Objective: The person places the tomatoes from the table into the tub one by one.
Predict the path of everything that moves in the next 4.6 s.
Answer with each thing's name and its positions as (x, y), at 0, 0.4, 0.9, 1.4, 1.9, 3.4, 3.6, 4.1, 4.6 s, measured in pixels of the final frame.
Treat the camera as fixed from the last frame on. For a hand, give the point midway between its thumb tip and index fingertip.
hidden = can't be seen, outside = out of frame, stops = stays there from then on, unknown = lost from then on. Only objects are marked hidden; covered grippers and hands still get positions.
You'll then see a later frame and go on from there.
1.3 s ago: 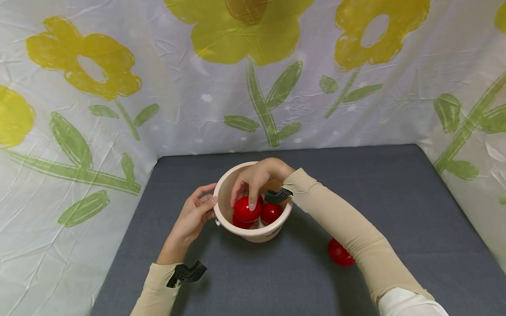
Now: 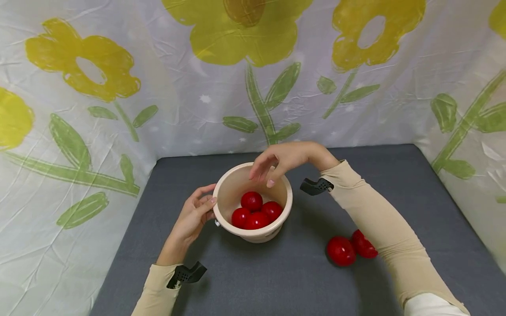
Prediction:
red tomato: (341, 251) (341, 251) (341, 251) (341, 251) (342, 251) (327, 209) (321, 198) (302, 179) (277, 172)
right hand: (254, 182) (274, 182) (305, 206) (324, 237) (332, 250) (317, 205) (312, 193) (292, 174) (268, 167)

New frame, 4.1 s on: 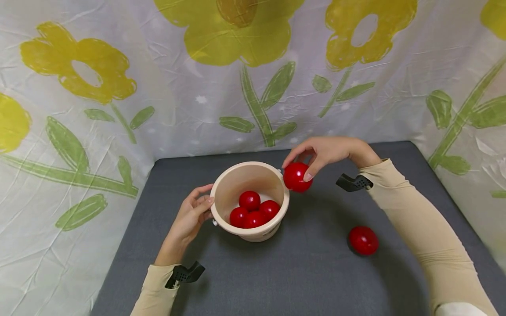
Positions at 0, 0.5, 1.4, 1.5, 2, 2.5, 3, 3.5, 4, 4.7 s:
red tomato: (297, 177) (272, 171) (241, 185) (240, 188) (239, 198) stops
right hand: (288, 172) (264, 166) (232, 183) (230, 186) (230, 196) (228, 191) (240, 172) (295, 181) (344, 212) (352, 237)

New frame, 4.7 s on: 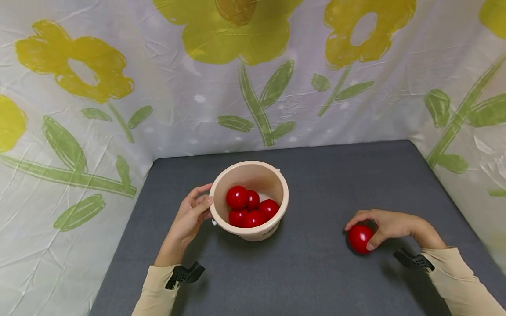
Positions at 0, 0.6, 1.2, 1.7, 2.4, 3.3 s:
red tomato: (361, 238) (339, 205) (305, 180) (284, 169) (257, 173) (246, 188)
right hand: (351, 236) (331, 202) (301, 175) (277, 164) (249, 167) (239, 188)

